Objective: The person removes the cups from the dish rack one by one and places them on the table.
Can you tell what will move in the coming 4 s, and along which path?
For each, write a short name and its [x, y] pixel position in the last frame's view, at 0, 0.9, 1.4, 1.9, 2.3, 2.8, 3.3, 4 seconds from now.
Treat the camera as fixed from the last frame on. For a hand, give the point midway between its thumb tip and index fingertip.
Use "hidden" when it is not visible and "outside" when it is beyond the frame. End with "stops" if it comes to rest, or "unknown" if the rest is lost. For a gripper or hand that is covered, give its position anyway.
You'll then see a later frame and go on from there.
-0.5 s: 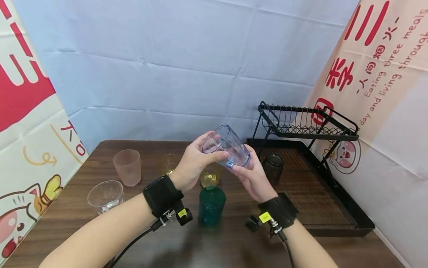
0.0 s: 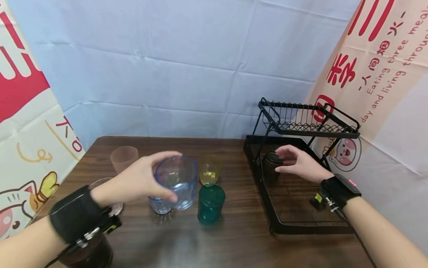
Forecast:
clear blue cup: [178, 181] [156, 233] [154, 232] [152, 232] [149, 230] stops
dark smoky gray cup: [271, 167] [271, 167] [271, 167] [271, 167] [270, 166] [287, 154] [236, 138] hidden
left hand: [186, 174] [158, 231] unknown
right hand: [279, 160] [279, 156] [277, 155] [275, 158] [276, 161] [298, 155] [247, 149] unknown

